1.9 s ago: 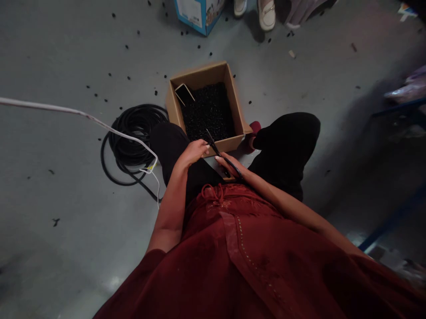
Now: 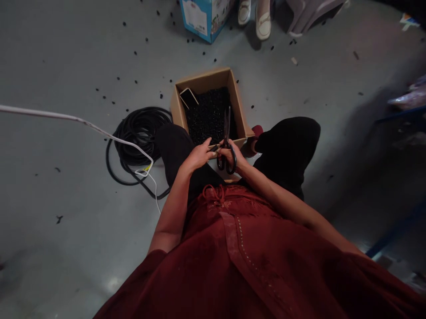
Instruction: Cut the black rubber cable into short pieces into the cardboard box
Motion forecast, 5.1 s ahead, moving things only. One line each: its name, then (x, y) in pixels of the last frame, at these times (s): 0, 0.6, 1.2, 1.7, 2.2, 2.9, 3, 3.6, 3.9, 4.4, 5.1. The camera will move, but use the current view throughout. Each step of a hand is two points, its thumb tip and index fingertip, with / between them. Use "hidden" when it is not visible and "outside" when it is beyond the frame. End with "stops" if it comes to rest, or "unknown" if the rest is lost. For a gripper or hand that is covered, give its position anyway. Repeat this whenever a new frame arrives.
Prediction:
large black scissors: (226, 142) (230, 137) (230, 147) (226, 152) (225, 151) (226, 153) (225, 153) (228, 151) (228, 155) (224, 155) (224, 155)
left hand: (213, 155)/(212, 138) (211, 154)/(211, 149) (209, 142)/(208, 135) (212, 145)/(212, 138) (212, 146)/(212, 140) (212, 146)/(212, 142) (212, 147)/(213, 142) (211, 144)/(211, 139) (211, 143)/(211, 139) (211, 145)/(212, 140) (213, 146)/(213, 145)
right hand: (216, 147)/(221, 144) (217, 141)/(224, 137) (226, 149)/(225, 152) (220, 158)/(220, 155) (220, 157)/(222, 157) (220, 157)/(223, 159) (220, 157)/(223, 160) (224, 154)/(226, 159) (225, 160)/(224, 161) (218, 161)/(219, 158) (218, 158)/(224, 162)

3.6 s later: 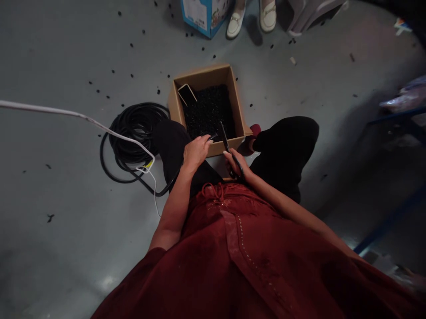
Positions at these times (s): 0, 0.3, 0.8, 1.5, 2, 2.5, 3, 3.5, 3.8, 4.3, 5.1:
large black scissors: (228, 149) (227, 153) (224, 154) (223, 153) (225, 152) (225, 153) (222, 154) (222, 153) (221, 154) (220, 154) (232, 134)
left hand: (211, 141)/(211, 137) (211, 141)/(210, 137) (211, 143)/(212, 138) (212, 144)/(212, 143) (208, 143)/(208, 136) (208, 143)/(210, 139) (210, 144)/(212, 141) (210, 146)/(212, 142) (210, 146)/(210, 142) (209, 147)/(210, 144) (202, 117)/(202, 112)
right hand: (223, 152)/(226, 158) (224, 159)/(223, 159) (217, 159)/(218, 157) (218, 157)/(223, 160) (221, 156)/(225, 162) (220, 160)/(222, 156) (215, 159)/(218, 157) (217, 158)/(223, 161) (217, 158)/(221, 160) (218, 159)/(220, 161) (222, 136)/(228, 140)

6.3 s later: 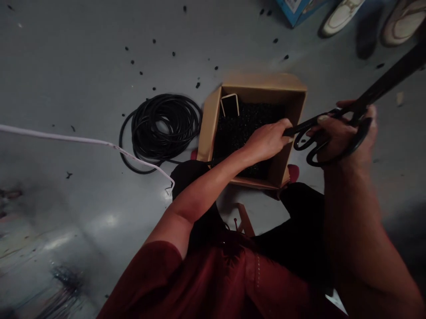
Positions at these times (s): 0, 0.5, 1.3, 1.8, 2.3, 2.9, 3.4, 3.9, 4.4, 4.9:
large black scissors: (361, 105) (318, 116) (300, 139) (293, 142) (268, 162) (278, 150) (277, 151) (275, 152) (272, 156) (270, 160)
coiled black rubber cable: (161, 130) (166, 131) (187, 124) (185, 126) (179, 128) (185, 126) (186, 126) (188, 127) (186, 128) (185, 129)
left hand: (287, 137)/(293, 135) (271, 114)/(276, 113) (280, 120)/(286, 119) (276, 125)/(280, 123) (254, 145)/(252, 150) (269, 131)/(271, 121) (270, 134)/(269, 128) (266, 137)/(270, 135) (263, 140)/(262, 143) (257, 142)/(256, 147)
right hand: (315, 120)/(335, 109) (301, 120)/(301, 121) (289, 146)/(281, 141) (283, 145)/(280, 147) (258, 163)/(262, 169) (270, 153)/(263, 153) (266, 155)/(264, 150) (265, 156)/(265, 155) (264, 160)/(267, 164) (262, 163)/(264, 168)

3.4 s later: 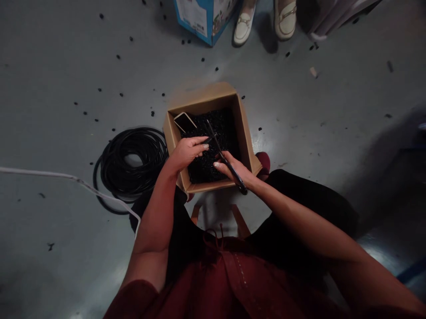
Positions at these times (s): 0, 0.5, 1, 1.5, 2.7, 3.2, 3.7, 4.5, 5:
large black scissors: (222, 156) (222, 157) (222, 161) (223, 165) (225, 157) (225, 157) (224, 160) (227, 152) (231, 149)
left hand: (208, 146)/(210, 139) (206, 149)/(212, 145) (207, 152)/(211, 153) (205, 154)/(208, 157) (207, 145)/(211, 139) (207, 148)/(212, 142) (208, 151)/(214, 150) (207, 145)/(211, 140) (205, 141)/(208, 136)
right hand: (213, 164)/(215, 158) (214, 164)/(217, 162) (217, 167)/(221, 169) (217, 170)/(222, 173) (215, 166)/(219, 157) (217, 166)/(220, 160) (219, 167)/(223, 167) (221, 155)/(220, 158) (221, 156)/(225, 154)

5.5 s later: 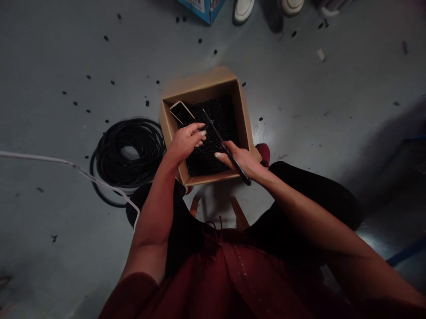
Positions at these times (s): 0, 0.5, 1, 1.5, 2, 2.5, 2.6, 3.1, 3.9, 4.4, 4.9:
large black scissors: (224, 145) (224, 148) (225, 149) (227, 145) (223, 155) (225, 150) (225, 145) (222, 149) (222, 150) (224, 151) (221, 154)
left hand: (204, 133)/(207, 127) (205, 136)/(208, 130) (208, 139)/(212, 133) (210, 141)/(208, 148) (205, 148)/(201, 156) (203, 136)/(201, 146) (202, 134)/(202, 142) (203, 135)/(204, 143) (205, 140)/(203, 149) (208, 143)/(203, 152) (204, 144)/(200, 152)
right hand: (216, 155)/(219, 149) (215, 159)/(221, 152) (216, 156)/(219, 149) (220, 152)/(224, 150) (217, 160)/(221, 163) (216, 152)/(220, 159) (217, 149)/(218, 154) (212, 159)/(215, 151) (213, 160)/(216, 157) (216, 158)/(218, 156) (218, 161)/(223, 163)

